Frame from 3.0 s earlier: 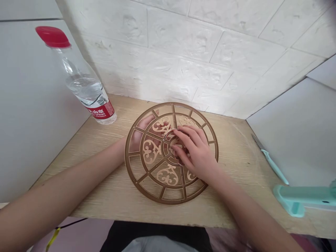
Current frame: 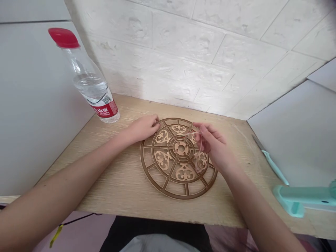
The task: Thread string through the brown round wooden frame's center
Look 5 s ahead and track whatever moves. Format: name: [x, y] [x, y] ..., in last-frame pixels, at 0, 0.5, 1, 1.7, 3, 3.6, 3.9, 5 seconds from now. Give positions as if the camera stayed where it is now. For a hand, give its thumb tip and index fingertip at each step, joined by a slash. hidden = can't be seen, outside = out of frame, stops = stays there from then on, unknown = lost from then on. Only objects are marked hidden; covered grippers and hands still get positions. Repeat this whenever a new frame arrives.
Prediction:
thin pale string: [198, 139] [193, 129] [191, 130] [175, 130] [181, 135] [185, 133] [185, 133] [192, 154]
left hand: [163, 125]/[158, 126] [161, 126]/[155, 127] [186, 134]/[186, 143] [175, 123]/[174, 139] [179, 136]/[184, 137] [175, 130]/[175, 131] [176, 128]/[174, 129] [166, 131]/[158, 131]
right hand: [201, 127]/[194, 126] [197, 134]/[195, 121] [201, 130]/[201, 116] [183, 146]/[182, 125] [186, 141]/[186, 124] [192, 135]/[192, 138] [195, 134]/[197, 137] [183, 137]/[184, 141]

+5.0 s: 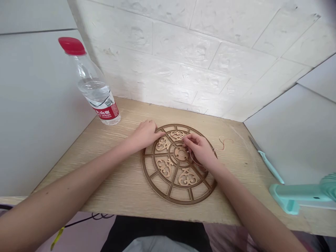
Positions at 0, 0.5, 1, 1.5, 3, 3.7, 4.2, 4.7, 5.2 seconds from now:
brown round wooden frame: [180, 159] [176, 157] [175, 154] [184, 157] [189, 158] [189, 159] [188, 161] stops
thin pale string: [191, 154] [194, 154] [197, 150] [190, 136] [189, 139] [188, 140] [186, 143] stops
left hand: [166, 133]/[158, 133] [161, 131]/[156, 130] [160, 127]/[156, 128] [171, 127]/[173, 127] [172, 135]/[175, 135] [173, 136]/[176, 133] [173, 137]/[178, 136] [175, 140]/[167, 132] [181, 143]/[163, 132]
right hand: [183, 138]/[184, 142] [186, 137]/[188, 141] [191, 141]/[187, 135] [187, 137]/[189, 133] [185, 140]/[187, 144] [185, 141]/[187, 144] [185, 143]/[191, 147] [182, 144]/[186, 149] [188, 140]/[186, 142]

